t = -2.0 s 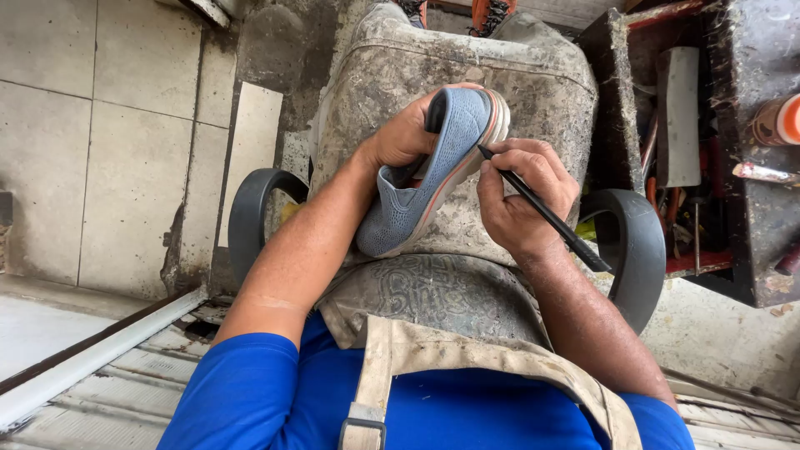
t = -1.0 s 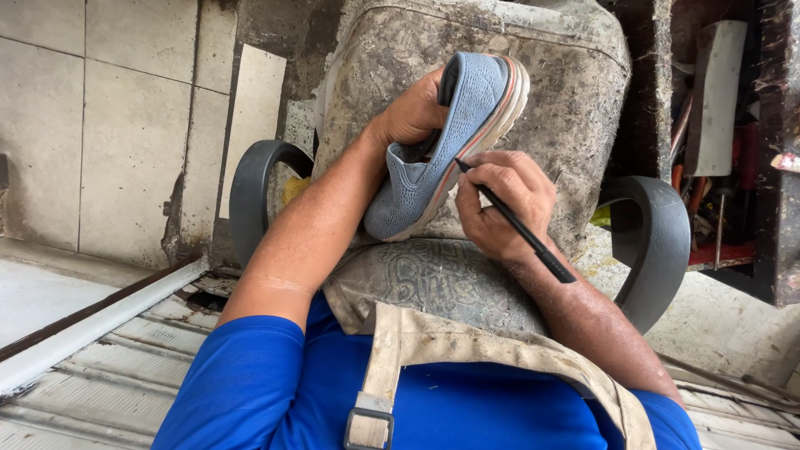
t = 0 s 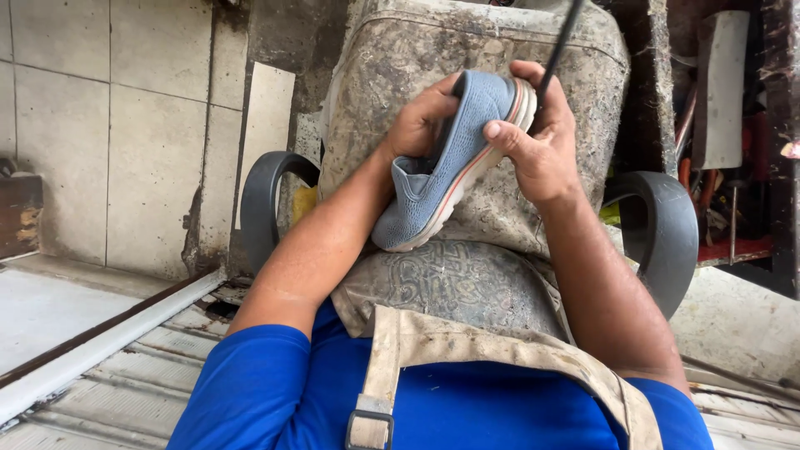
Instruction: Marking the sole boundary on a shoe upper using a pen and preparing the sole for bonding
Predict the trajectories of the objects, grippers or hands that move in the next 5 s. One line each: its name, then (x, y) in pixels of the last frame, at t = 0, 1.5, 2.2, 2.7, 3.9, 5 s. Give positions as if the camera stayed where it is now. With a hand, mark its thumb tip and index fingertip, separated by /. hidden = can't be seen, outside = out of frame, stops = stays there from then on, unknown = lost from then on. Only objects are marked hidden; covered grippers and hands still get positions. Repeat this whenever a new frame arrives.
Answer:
black pen: (559, 50) (565, 31) (479, 2) outside outside (563, 116)
blue knit shoe upper: (442, 160) (430, 129) (341, 131) (278, 69) outside outside
white sole with orange stripe: (472, 172) (460, 172) (479, 145) outside outside outside
blue slip-on shoe with white sole: hidden hidden outside outside outside (474, 83)
left hand: (465, 101)/(489, 84) (480, 119)/(451, 121) (323, 57)/(301, 77) outside outside (435, 194)/(425, 176)
right hand: (488, 129)/(515, 69) (491, 135)/(524, 52) (485, 120)/(424, 28) outside outside (497, 68)/(550, 46)

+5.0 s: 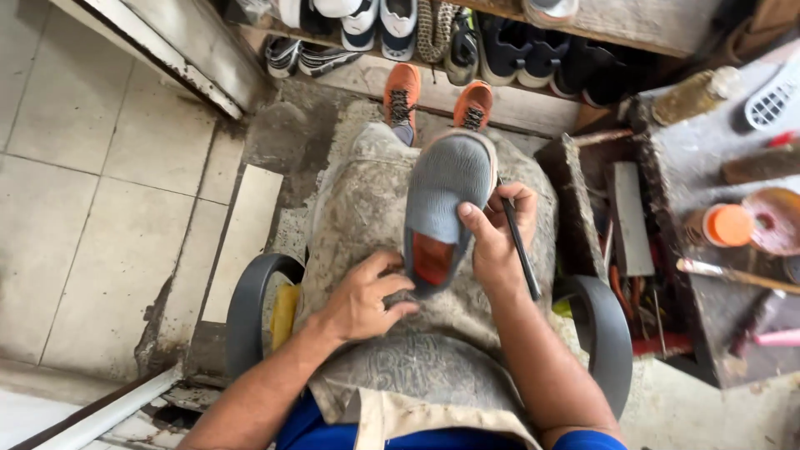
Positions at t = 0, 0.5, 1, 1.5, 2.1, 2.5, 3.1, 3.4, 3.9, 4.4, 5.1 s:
black pen: (519, 244) (526, 324) (537, 339) (532, 276) (522, 274) (577, 268) (602, 225) (492, 150) (486, 138) (498, 132) (509, 135)
blue slip-on shoe with white sole: (448, 210) (446, 294) (453, 290) (454, 247) (463, 237) (449, 240) (451, 241) (452, 247) (464, 245) stops
left hand: (420, 303)/(411, 288) (450, 293)/(445, 255) (488, 293)/(496, 267) (471, 180)/(479, 168) (497, 168)/(503, 164) (482, 172)/(490, 167) (465, 198)/(472, 188) (455, 227)/(460, 187) (441, 270)/(452, 270) (447, 260)/(450, 270) (467, 252)/(480, 244)
right hand: (467, 207)/(504, 194) (468, 302)/(514, 276) (494, 295)/(540, 293) (496, 242)/(531, 227) (503, 239)/(522, 227) (545, 233)/(539, 222) (544, 214)/(542, 204) (488, 173)/(497, 170) (497, 180)/(490, 177) (502, 179)/(502, 178) (510, 181)/(514, 184)

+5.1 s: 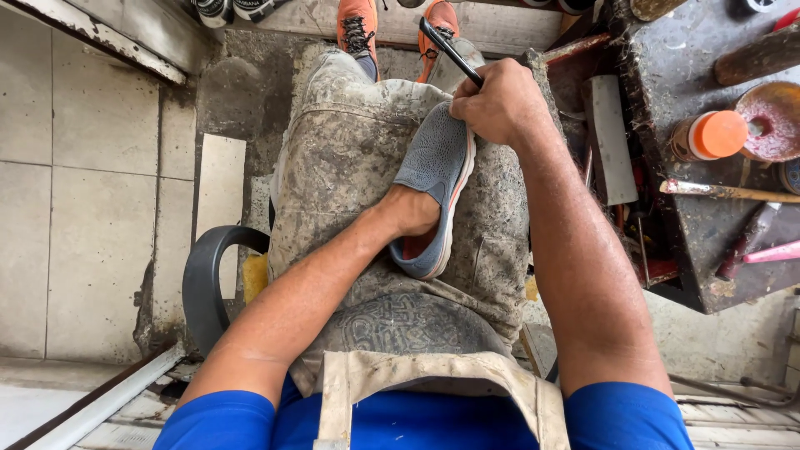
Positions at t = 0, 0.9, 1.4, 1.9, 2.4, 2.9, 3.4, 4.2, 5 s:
black pen: (452, 54) (548, 92) (479, 127) (538, 222) (650, 363) (624, 345) (611, 356) (575, 326) (634, 321)
blue slip-on shoe with white sole: (435, 188) (428, 186) (431, 187) (428, 242) (413, 300) (410, 310) (413, 304) (410, 290) (430, 315)
left hand: (434, 198)/(448, 188) (431, 205)/(445, 197) (446, 199)/(461, 177) (410, 329)/(416, 303) (451, 288)/(452, 243) (455, 302)/(459, 257) (452, 289)/(451, 252) (422, 264)/(420, 233) (478, 330)/(496, 265)
right hand: (462, 110)/(465, 113) (492, 107)/(490, 97) (460, 117)/(470, 99) (472, 213)/(511, 179) (565, 316)/(536, 298) (476, 295)/(490, 297) (473, 302)/(485, 299) (470, 283)/(482, 291) (484, 306)/(503, 284)

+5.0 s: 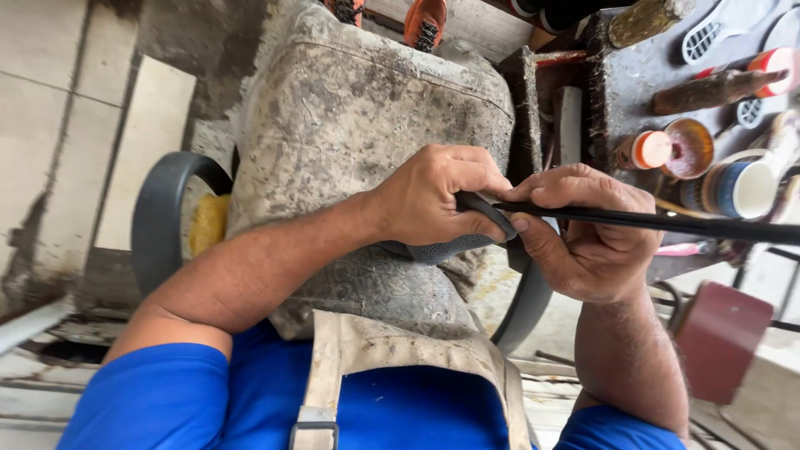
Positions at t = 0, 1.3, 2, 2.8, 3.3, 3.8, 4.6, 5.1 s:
black pen: (650, 221) (662, 272) (652, 220) (573, 266) (617, 47) outside (563, 255) (546, 269)
blue slip-on shoe with white sole: (450, 233) (452, 233) (425, 198) (410, 196) (427, 207) (427, 207) (406, 192) (402, 188)
left hand: (500, 243)/(516, 194) (508, 240)/(515, 201) (463, 131)/(471, 96) (435, 122)/(442, 96) (462, 146)/(473, 119) (468, 150)/(478, 117) (433, 122)/(443, 93) (427, 112)/(434, 85)
right hand: (515, 218)/(539, 197) (532, 231)/(553, 233) (515, 150)/(540, 158) (487, 204)/(495, 221) (493, 150)/(532, 90) (485, 103)/(521, 24) (474, 184)/(499, 198) (467, 200)/(478, 217)

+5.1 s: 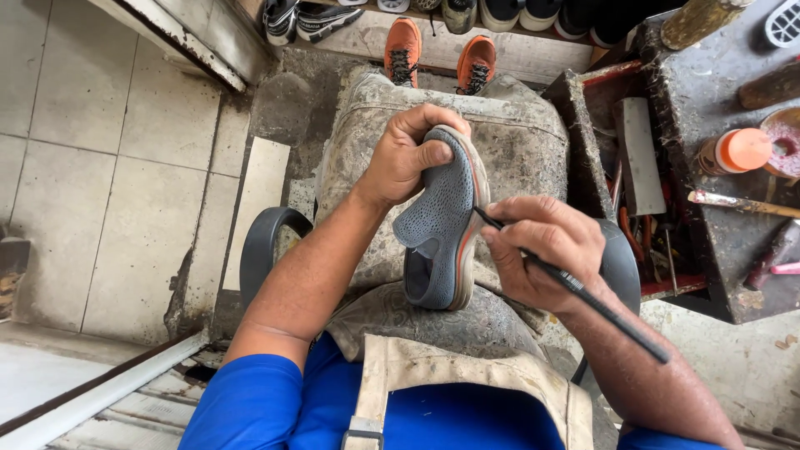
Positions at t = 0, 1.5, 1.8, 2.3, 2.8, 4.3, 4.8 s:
black pen: (571, 285) (505, 157) (525, 147) (523, 142) (616, 154) (531, 203) (532, 192)
blue slip-on shoe with white sole: (441, 219) (463, 178) (476, 178) (481, 163) (471, 174) stops
left hand: (455, 150)/(462, 126) (476, 98)/(473, 88) (504, 102)/(484, 75) (457, 202)/(473, 183) (452, 211)/(449, 206) (466, 209)/(482, 184) (473, 210)/(482, 179)
right hand: (486, 224)/(498, 238) (467, 216)/(507, 170) (486, 193)/(510, 186) (484, 183)/(506, 175) (579, 163)/(564, 167) (504, 175)/(507, 180) (502, 184)/(508, 180)

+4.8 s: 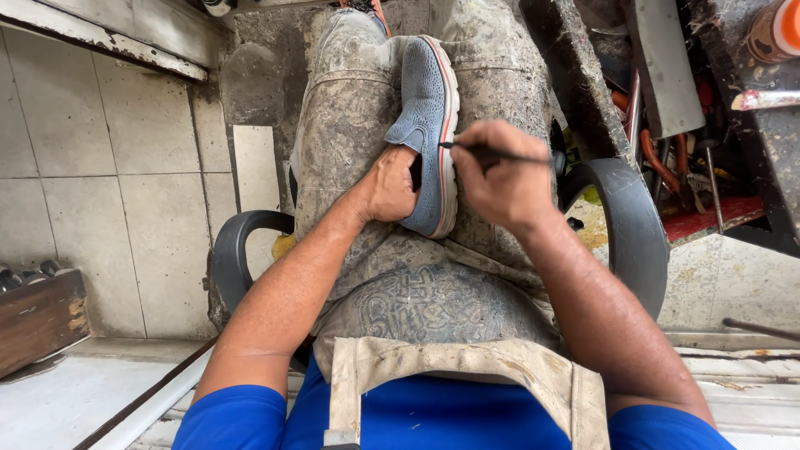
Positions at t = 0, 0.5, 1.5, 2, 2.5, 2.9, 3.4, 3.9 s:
black pen: (496, 153) (476, 28) (490, 191) (502, 220) (481, 117) (483, 64) (523, 185) (512, 187)
left hand: (439, 182)/(445, 140) (437, 181)/(444, 147) (441, 187)/(444, 144) (439, 180)/(446, 147) (441, 180)/(447, 154) (434, 184)/(435, 159) (436, 182)/(443, 150) (438, 182)/(445, 148)
right hand: (458, 150)/(462, 144) (456, 48)/(473, 26) (450, 164)/(468, 173) (456, 199)/(473, 208) (446, 156)/(462, 141) (455, 87)/(475, 71) (473, 178)/(491, 177) (463, 177)/(478, 177)

